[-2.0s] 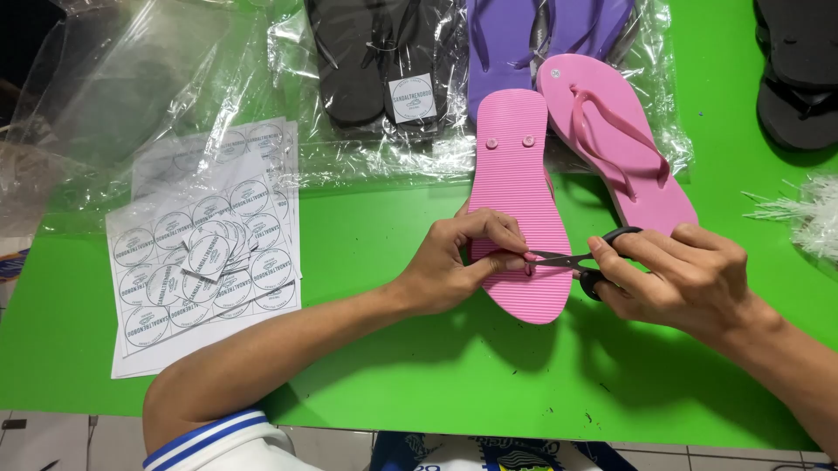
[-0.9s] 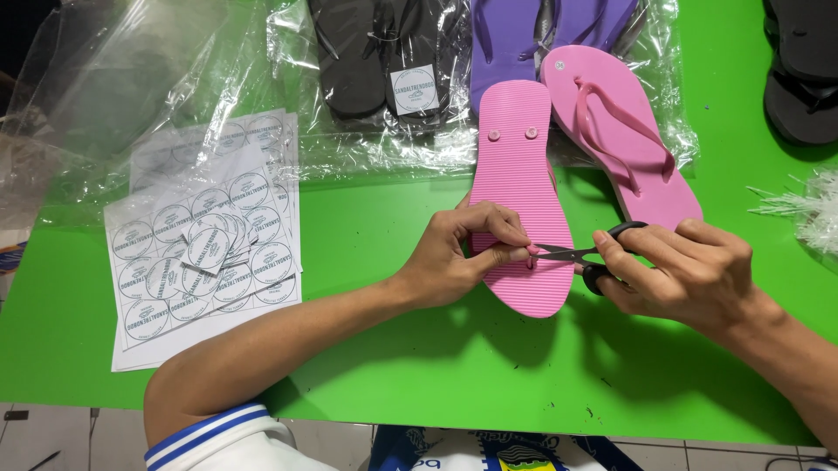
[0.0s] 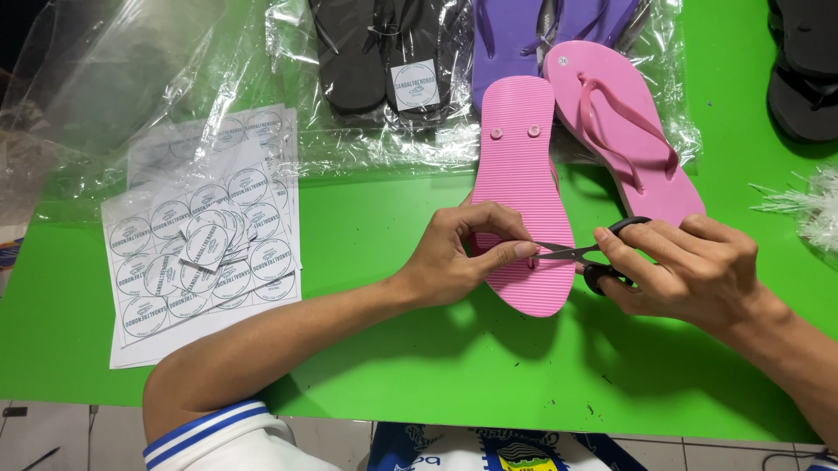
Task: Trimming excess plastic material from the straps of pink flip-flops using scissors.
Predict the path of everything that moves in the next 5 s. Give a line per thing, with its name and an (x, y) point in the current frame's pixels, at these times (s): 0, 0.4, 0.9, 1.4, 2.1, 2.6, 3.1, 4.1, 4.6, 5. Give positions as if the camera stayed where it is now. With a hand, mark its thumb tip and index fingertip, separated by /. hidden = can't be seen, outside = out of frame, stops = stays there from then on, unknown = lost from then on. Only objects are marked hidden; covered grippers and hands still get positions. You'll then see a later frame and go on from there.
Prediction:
left hand: (533, 254)/(532, 246) (534, 253)/(523, 238) (532, 257)/(523, 226) (535, 262)/(511, 234) (537, 250)/(514, 229) (537, 252)/(515, 240) (533, 261)/(513, 230) (532, 249)/(524, 226) (535, 253)/(536, 218) (530, 246)/(535, 227)
right hand: (599, 261)/(600, 237) (606, 251)/(605, 246) (607, 252)/(601, 238) (598, 262)/(602, 241) (595, 265)/(598, 241) (599, 240)/(604, 255) (611, 240)/(606, 245) (614, 249)/(607, 242) (599, 261)/(602, 235) (602, 269)/(608, 238)

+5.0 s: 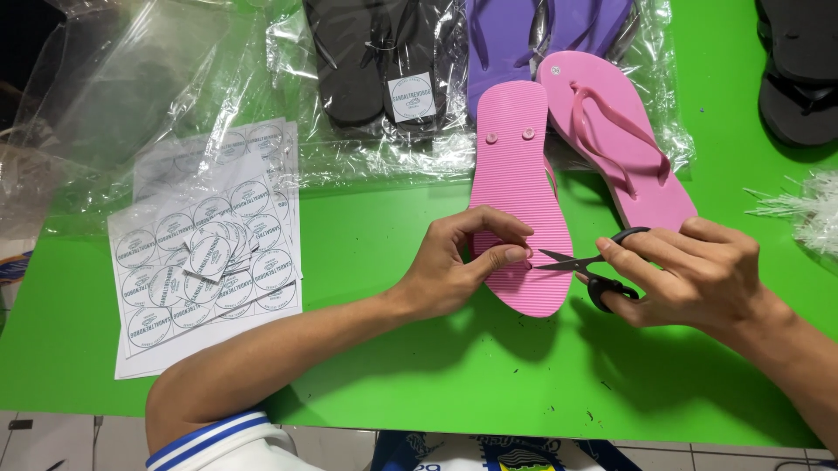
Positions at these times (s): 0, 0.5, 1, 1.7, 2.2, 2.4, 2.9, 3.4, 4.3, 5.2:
pink flip-flop: (516, 196) (520, 196) (523, 199) (522, 201) (520, 192) (520, 189) (520, 185) (521, 186) (457, 217) (454, 235)
black-handled scissors: (585, 264) (594, 283) (549, 275) (556, 273) (564, 271) (588, 257) (581, 265) (583, 253) (611, 246) (565, 267)
left hand: (523, 254)/(528, 235) (524, 254)/(531, 245) (529, 267)/(543, 254) (538, 272)/(540, 262) (532, 258)/(537, 247) (525, 256)/(535, 239) (524, 255)/(527, 241) (529, 263)/(531, 249) (557, 293)/(546, 275) (523, 242)/(512, 231)
right hand: (596, 275)/(601, 244) (579, 294)/(597, 260) (554, 269)/(570, 255) (554, 282)/(560, 252) (543, 287)/(552, 255) (562, 274)/(586, 233) (560, 284)/(582, 240) (559, 295)/(584, 244) (580, 268)/(608, 223) (553, 277)/(584, 254)

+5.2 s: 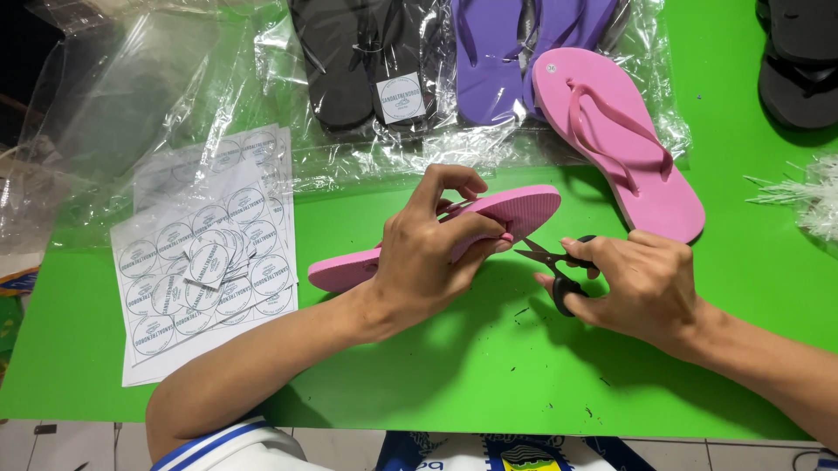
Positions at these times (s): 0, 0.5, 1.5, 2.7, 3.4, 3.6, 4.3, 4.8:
pink flip-flop: (439, 235) (436, 236) (434, 238) (461, 227) (488, 268) (479, 282) (541, 192) (540, 126)
black-handled scissors: (555, 263) (552, 255) (549, 262) (569, 250) (598, 243) (592, 252) (667, 172) (708, 180)
left hand: (508, 240)/(496, 229) (508, 237)/(488, 231) (507, 238)/(492, 231) (463, 181)/(462, 167) (518, 232)/(513, 210) (510, 231)/(494, 230) (493, 210)/(495, 179) (487, 229)/(506, 176)
right hand: (544, 274)/(574, 249) (553, 266)/(569, 239) (535, 282)/(570, 253) (542, 283)/(567, 247) (555, 275)/(574, 228) (542, 289)/(568, 239) (616, 200)/(641, 174) (669, 207)/(678, 175)

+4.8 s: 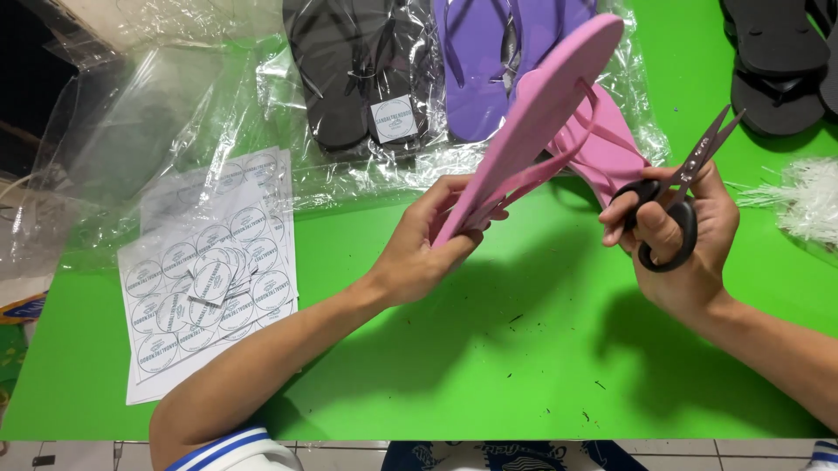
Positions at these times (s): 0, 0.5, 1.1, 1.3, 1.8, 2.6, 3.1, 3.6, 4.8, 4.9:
pink flip-flop: (521, 141) (528, 137) (498, 150) (491, 196) (521, 307) (511, 282) (496, 290) (495, 311) (525, 161) (534, 164)
black-handled scissors: (678, 186) (602, 222) (570, 244) (590, 216) (568, 242) (576, 243) (561, 254) (617, 212) (684, 166) (696, 163)
left hand: (477, 238)/(492, 188) (486, 229)/(495, 190) (499, 241)/(491, 198) (486, 230)/(481, 207) (490, 243)/(518, 263) (506, 247)/(497, 205) (512, 259)/(506, 197) (521, 276)/(534, 213) (349, 153)/(361, 208) (373, 193)/(380, 223)
right hand: (644, 212)/(652, 182) (565, 250)/(586, 216) (528, 271)/(554, 222) (547, 232)/(567, 201) (541, 283)/(543, 237) (537, 275)/(552, 228) (525, 286)/(541, 242) (566, 242)/(592, 201) (635, 170)/(660, 154) (648, 166)/(674, 150)

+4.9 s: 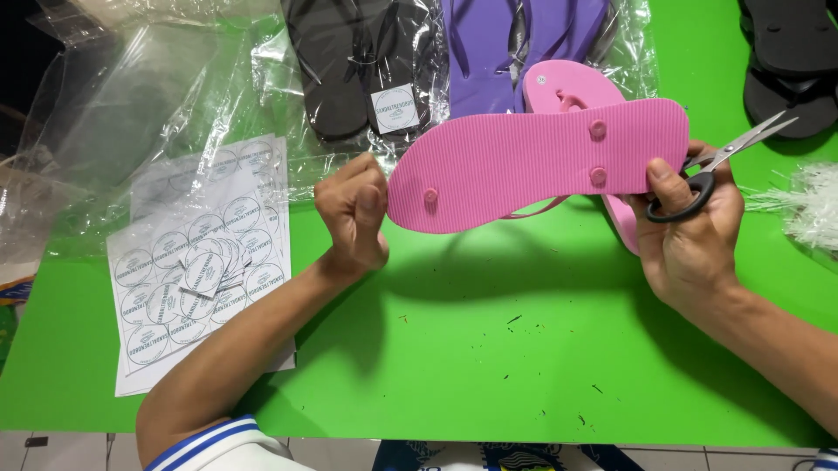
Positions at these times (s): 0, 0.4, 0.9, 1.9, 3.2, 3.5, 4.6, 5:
pink flip-flop: (538, 161) (502, 176) (426, 184) (418, 190) (427, 193) (427, 197) (433, 204) (441, 199)
black-handled scissors: (707, 166) (666, 185) (571, 245) (549, 280) (559, 287) (551, 285) (555, 289) (558, 289)
left hand: (369, 190)/(376, 219) (537, 294)/(533, 251) (496, 227)/(498, 229) (484, 247)/(485, 224) (487, 251)/(482, 228) (493, 257)/(489, 235) (495, 270)/(491, 242) (498, 270)/(495, 251)
right hand: (657, 168)/(684, 152) (616, 191)/(638, 170) (511, 273)/(531, 229) (530, 325)/(560, 274) (544, 323)/(566, 289) (529, 326)/(572, 279) (535, 330)/(582, 288) (539, 328)/(585, 286)

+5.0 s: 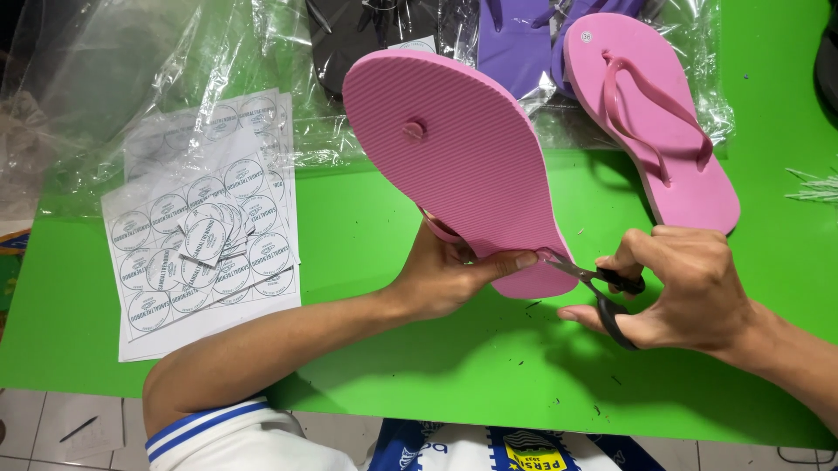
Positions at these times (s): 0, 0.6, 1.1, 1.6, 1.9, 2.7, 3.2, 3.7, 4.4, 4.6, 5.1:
pink flip-flop: (469, 177) (487, 183) (496, 152) (531, 157) (537, 157) (553, 158) (545, 161) (542, 161) (559, 163) (561, 165) (545, 142)
left hand: (530, 260)/(526, 238) (529, 267)/(532, 242) (535, 263)/(541, 242) (537, 266)/(538, 246) (537, 268)/(536, 251) (534, 266)/(541, 246) (536, 273)/(539, 259) (537, 276)/(539, 265) (537, 272)/(525, 266) (535, 274)/(525, 263) (536, 263)/(533, 245)
right hand: (565, 320)/(620, 279) (574, 334)/(612, 292) (559, 313)/(612, 277) (566, 321)/(614, 282) (566, 318)/(621, 291) (560, 315)/(616, 278) (552, 321)/(605, 278) (552, 324)/(608, 289) (556, 313)/(614, 283) (556, 310)/(617, 288) (553, 301)/(612, 274)

